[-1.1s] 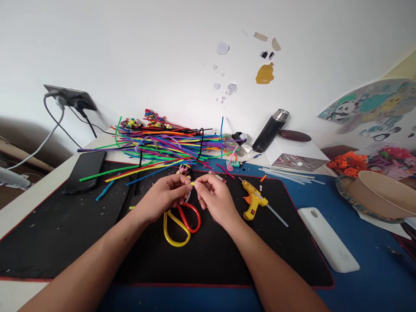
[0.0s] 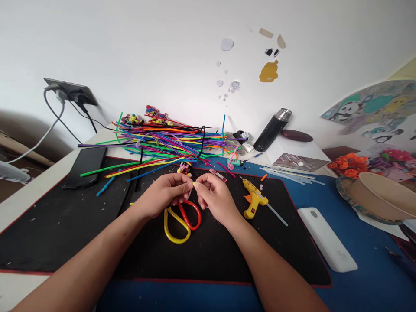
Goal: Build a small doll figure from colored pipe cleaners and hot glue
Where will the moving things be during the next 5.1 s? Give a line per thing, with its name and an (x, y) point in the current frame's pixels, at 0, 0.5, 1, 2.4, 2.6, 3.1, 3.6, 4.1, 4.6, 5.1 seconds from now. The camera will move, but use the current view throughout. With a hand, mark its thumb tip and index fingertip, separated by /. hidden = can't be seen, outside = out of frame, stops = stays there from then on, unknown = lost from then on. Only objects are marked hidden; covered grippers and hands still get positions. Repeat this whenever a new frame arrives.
right hand: (193, 183)/(196, 187) (193, 183)/(197, 187) (193, 184)/(197, 188) (193, 181)/(197, 185) (195, 181)/(199, 185) (194, 182)/(198, 186) (197, 176)/(198, 182) (193, 180)/(194, 186) stops

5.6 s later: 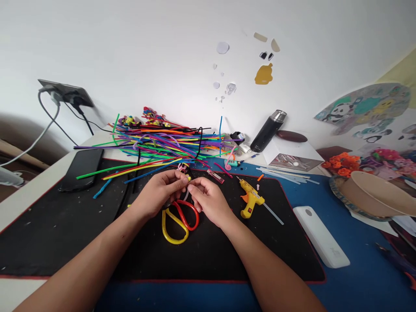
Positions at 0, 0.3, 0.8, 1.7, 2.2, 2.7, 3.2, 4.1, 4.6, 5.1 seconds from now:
left hand: (192, 179)/(185, 185) (193, 180)/(186, 187) (195, 181)/(187, 192) (193, 184)/(187, 192) (194, 184)/(188, 193) (193, 185)/(189, 186) (194, 185)/(189, 187) (192, 186)/(189, 188) (194, 186)/(189, 187) (195, 188)/(188, 188)

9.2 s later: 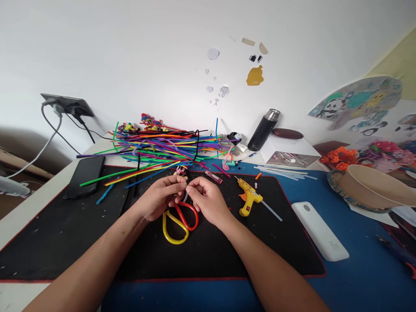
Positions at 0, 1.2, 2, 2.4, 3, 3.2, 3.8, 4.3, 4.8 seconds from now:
small yellow pipe cleaner piece: (187, 186) (188, 184) (187, 183) (187, 182) (187, 182) (188, 182) (188, 183) (188, 183) (193, 178)
left hand: (189, 185)/(185, 186) (188, 184)/(185, 185) (188, 184)/(184, 185) (189, 184)/(186, 185) (190, 183)/(184, 183) (190, 183)/(185, 182) (189, 183)/(185, 183) (189, 183)/(185, 182) (185, 174)/(181, 181)
right hand: (186, 187)/(188, 191) (187, 185)/(190, 189) (188, 183)/(191, 188) (188, 184)/(190, 188) (188, 185)/(191, 188) (188, 184)/(190, 187) (188, 184)/(191, 187) (188, 184)/(191, 188) (193, 178)/(196, 183)

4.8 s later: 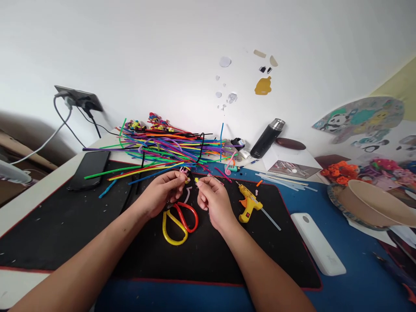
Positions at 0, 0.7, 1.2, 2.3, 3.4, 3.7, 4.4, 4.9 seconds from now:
small yellow pipe cleaner piece: (196, 180) (206, 174) (209, 173) (192, 184) (191, 184) (191, 184) (191, 183) (209, 171)
left hand: (189, 176)/(184, 182) (187, 176)/(183, 182) (183, 172)/(179, 179) (195, 186)/(190, 186) (192, 184)/(188, 185) (192, 185)/(187, 186) (188, 179)/(186, 181) (171, 163)/(167, 171)
right hand: (197, 181)/(199, 185) (207, 174)/(208, 180) (210, 173)/(211, 178) (192, 184)/(194, 189) (191, 185)/(193, 190) (190, 186)/(192, 189) (193, 183)/(195, 188) (210, 172)/(211, 178)

